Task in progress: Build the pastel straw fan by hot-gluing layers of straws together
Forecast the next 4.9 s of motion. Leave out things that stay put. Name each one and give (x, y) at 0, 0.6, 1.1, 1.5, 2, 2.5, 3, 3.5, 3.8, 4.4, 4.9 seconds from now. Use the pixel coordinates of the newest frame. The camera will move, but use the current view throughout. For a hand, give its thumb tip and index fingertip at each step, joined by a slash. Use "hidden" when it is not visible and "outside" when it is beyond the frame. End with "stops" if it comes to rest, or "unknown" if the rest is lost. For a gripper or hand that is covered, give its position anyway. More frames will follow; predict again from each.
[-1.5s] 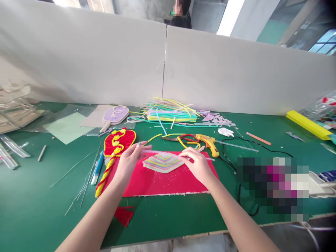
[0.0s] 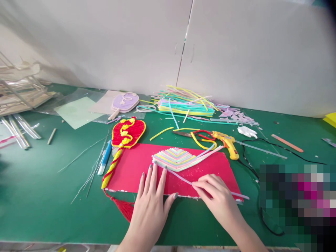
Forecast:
single lilac straw: (195, 185) (195, 182) (196, 179) (196, 180) (188, 169) (185, 165) (188, 168) stops
yellow hot glue gun: (226, 141) (226, 141) (226, 141) (226, 141) (226, 141) (226, 141) (226, 141) (226, 141) (226, 140) (245, 129) (242, 132)
left hand: (172, 192)/(166, 169) (174, 191)/(167, 169) (173, 191)/(169, 170) (173, 190)/(169, 170) (173, 191)/(169, 170) (173, 191)/(169, 170) (173, 191)/(169, 169) (170, 189)/(168, 169) (170, 190)/(168, 169) (169, 189)/(169, 170) (163, 152)/(161, 147)
right hand: (198, 186)/(194, 187) (189, 179)/(185, 178) (183, 176)/(179, 175) (184, 176)/(179, 174) (185, 173)/(179, 173) (185, 172)/(179, 172) (198, 166)/(195, 166) (201, 162)/(199, 160) (232, 143)/(234, 145) (249, 135)/(248, 138) (245, 145)/(249, 138)

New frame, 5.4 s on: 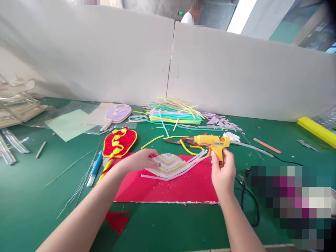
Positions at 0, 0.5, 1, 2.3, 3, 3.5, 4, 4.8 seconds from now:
pastel striped straw fan: (168, 165) (170, 146) (167, 149) (167, 150) (168, 152) stops
yellow hot glue gun: (215, 143) (207, 148) (198, 153) (197, 154) (202, 150) (206, 149) (207, 148) (204, 152)
left hand: (158, 164)/(158, 161) (169, 155)/(168, 151) (170, 156)/(171, 152) (169, 157)/(170, 153) (170, 159)/(170, 155) (170, 160)/(170, 157) stops
right hand: (213, 154)/(219, 149) (198, 160)/(212, 151) (197, 162)/(203, 156) (199, 163)/(201, 154) (202, 160)/(205, 153) (205, 158)/(208, 151) (207, 158)/(209, 151) (203, 161)/(207, 155)

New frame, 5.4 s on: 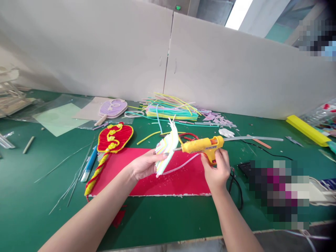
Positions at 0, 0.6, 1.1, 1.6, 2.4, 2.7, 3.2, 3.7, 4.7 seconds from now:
pastel striped straw fan: (167, 148) (164, 149) (163, 149) (163, 149) (163, 149) (163, 149) (164, 151) (165, 152) (167, 156)
left hand: (169, 158)/(167, 156) (168, 151)/(169, 153) (169, 151)/(168, 152) (167, 150)/(167, 152) (168, 151)/(168, 151) (168, 152)/(168, 152) (169, 155)/(168, 155) (169, 157)/(168, 158) (170, 163)/(169, 164)

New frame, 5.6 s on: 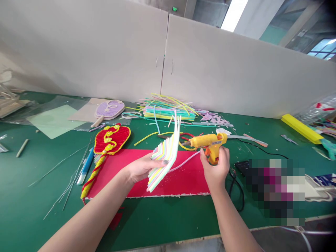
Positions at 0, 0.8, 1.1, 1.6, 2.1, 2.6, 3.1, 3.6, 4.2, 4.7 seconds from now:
pastel striped straw fan: (165, 157) (165, 158) (165, 158) (163, 155) (156, 149) (159, 157) (159, 164) (158, 164) (161, 164) (162, 164)
single lilac straw: (172, 170) (172, 170) (172, 170) (172, 170) (171, 170) (169, 172) (166, 174) (162, 172) (162, 168) (162, 167)
yellow hot glue gun: (211, 141) (207, 142) (210, 141) (212, 142) (212, 150) stops
left hand: (167, 166)/(167, 165) (166, 167)/(165, 166) (166, 167)/(165, 166) (166, 165)/(163, 161) (157, 156)/(155, 154) (159, 163)/(157, 158) (158, 169)/(160, 161) (154, 163)/(155, 164) (155, 176)/(158, 174) (153, 179)/(157, 176)
right hand: (203, 151)/(211, 145) (206, 152)/(210, 144) (207, 151)/(213, 144) (206, 150)/(213, 148) (185, 165)/(183, 161) (178, 171)/(177, 175) (178, 173)/(177, 177) (176, 171)/(176, 176) (176, 169)/(174, 173) (177, 169)/(173, 172)

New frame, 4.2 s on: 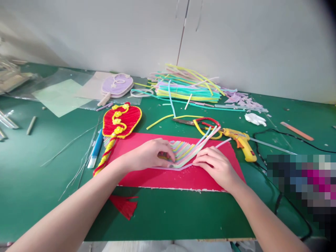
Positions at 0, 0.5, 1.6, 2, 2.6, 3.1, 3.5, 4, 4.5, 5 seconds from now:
pastel striped straw fan: (178, 153) (180, 153) (173, 154) stops
left hand: (171, 166)/(174, 164) (169, 169)/(174, 166) (155, 155)/(159, 155) (153, 164)/(156, 163) (150, 162)/(155, 163) (151, 163)/(154, 163) (149, 164)/(152, 162) (146, 162)/(149, 162) stops
right hand: (197, 161)/(193, 165) (198, 161)/(193, 163) (181, 166)/(178, 167) (180, 167)/(179, 167) (181, 168)/(179, 167) (183, 167)/(180, 167) (192, 160)/(189, 160) stops

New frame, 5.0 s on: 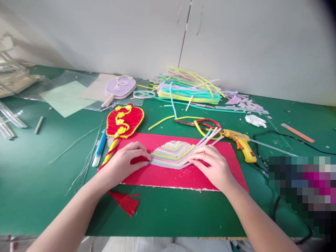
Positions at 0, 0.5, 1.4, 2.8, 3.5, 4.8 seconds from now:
right hand: (192, 160)/(190, 160) (190, 160)/(189, 161) (179, 167)/(178, 166) stops

